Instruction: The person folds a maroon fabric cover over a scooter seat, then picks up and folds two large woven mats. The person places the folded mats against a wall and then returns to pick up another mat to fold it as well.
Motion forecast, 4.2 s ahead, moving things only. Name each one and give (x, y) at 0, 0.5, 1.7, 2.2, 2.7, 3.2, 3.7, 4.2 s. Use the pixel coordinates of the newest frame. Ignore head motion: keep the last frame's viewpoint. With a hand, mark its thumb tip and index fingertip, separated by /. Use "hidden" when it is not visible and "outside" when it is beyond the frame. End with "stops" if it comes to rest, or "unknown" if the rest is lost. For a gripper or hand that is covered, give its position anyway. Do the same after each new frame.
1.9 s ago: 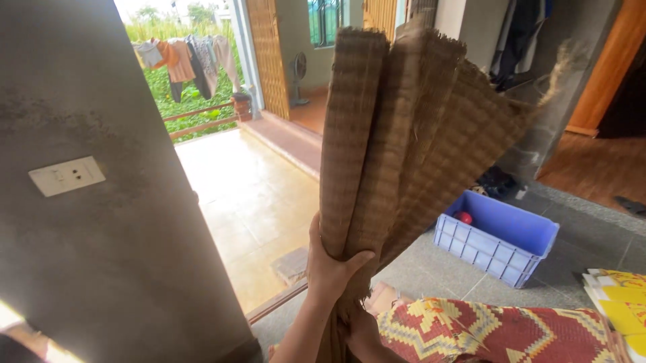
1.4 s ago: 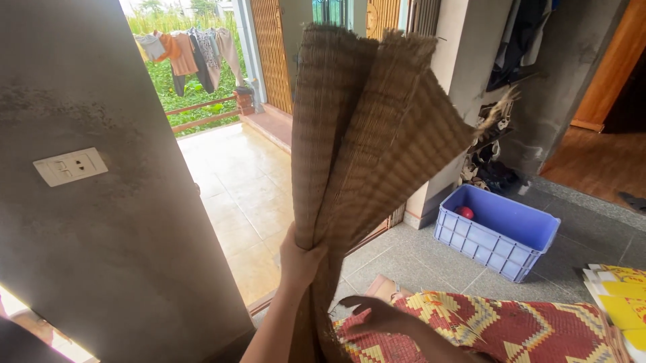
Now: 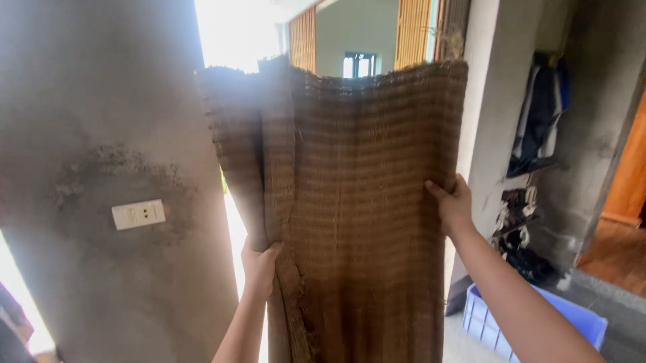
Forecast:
brown woven straw mat: (353, 247) (366, 248) (380, 263) (400, 264) (406, 276) (383, 251) (351, 246) (328, 257)
left hand: (279, 248)/(267, 230) (295, 252)/(274, 233) (292, 259)/(297, 250) (366, 268)/(324, 243) (318, 251)/(319, 245) (286, 205)/(289, 201) (259, 213)/(264, 213) (275, 236)/(280, 220)
right hand: (430, 183)/(437, 179) (441, 182)/(459, 174) (468, 218)/(481, 207) (462, 222)/(479, 219) (480, 229)/(501, 224) (468, 212)/(484, 202) (473, 188)/(444, 187) (353, 252)/(351, 241)

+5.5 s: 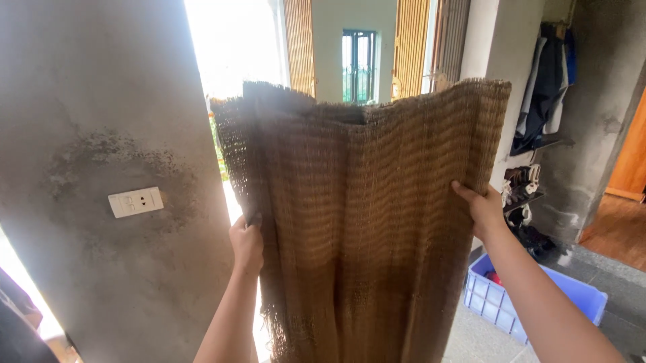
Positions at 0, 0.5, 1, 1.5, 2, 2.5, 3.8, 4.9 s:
brown woven straw mat: (363, 252) (369, 222) (370, 236) (366, 244) (337, 247) (359, 249) (408, 244) (398, 244)
left hand: (257, 218)/(260, 211) (252, 194)/(242, 180) (262, 209)/(258, 209) (306, 208)/(294, 207) (363, 227)/(351, 210) (393, 246)/(386, 222) (385, 224)/(370, 208) (380, 217)/(368, 206)
right hand: (448, 181)/(461, 179) (486, 132)/(500, 130) (456, 161)/(486, 164) (418, 179)/(437, 175) (361, 187)/(370, 188) (383, 199)/(398, 191) (449, 196)/(464, 178) (418, 217)/(451, 194)

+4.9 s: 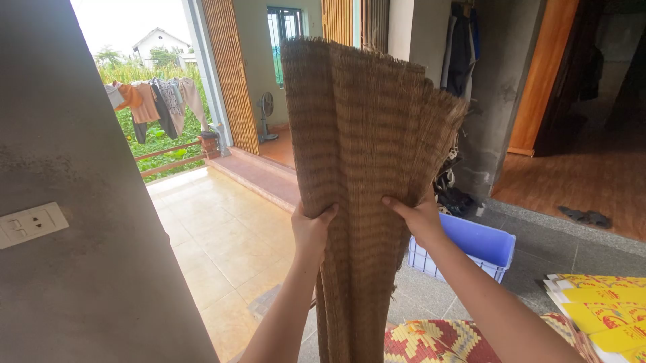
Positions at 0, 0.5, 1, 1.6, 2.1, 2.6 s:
brown woven straw mat: (361, 232) (366, 220) (366, 236) (350, 247) (325, 274) (292, 276)
left hand: (340, 207)/(325, 197) (303, 198)/(307, 197) (328, 211)/(339, 214) (316, 220)/(315, 217) (356, 348)/(294, 294) (329, 321)/(288, 300)
right hand: (378, 201)/(407, 174) (407, 162)/(414, 146) (401, 174)/(386, 164) (376, 185)/(354, 182) (334, 200)/(318, 196) (334, 292)/(324, 228)

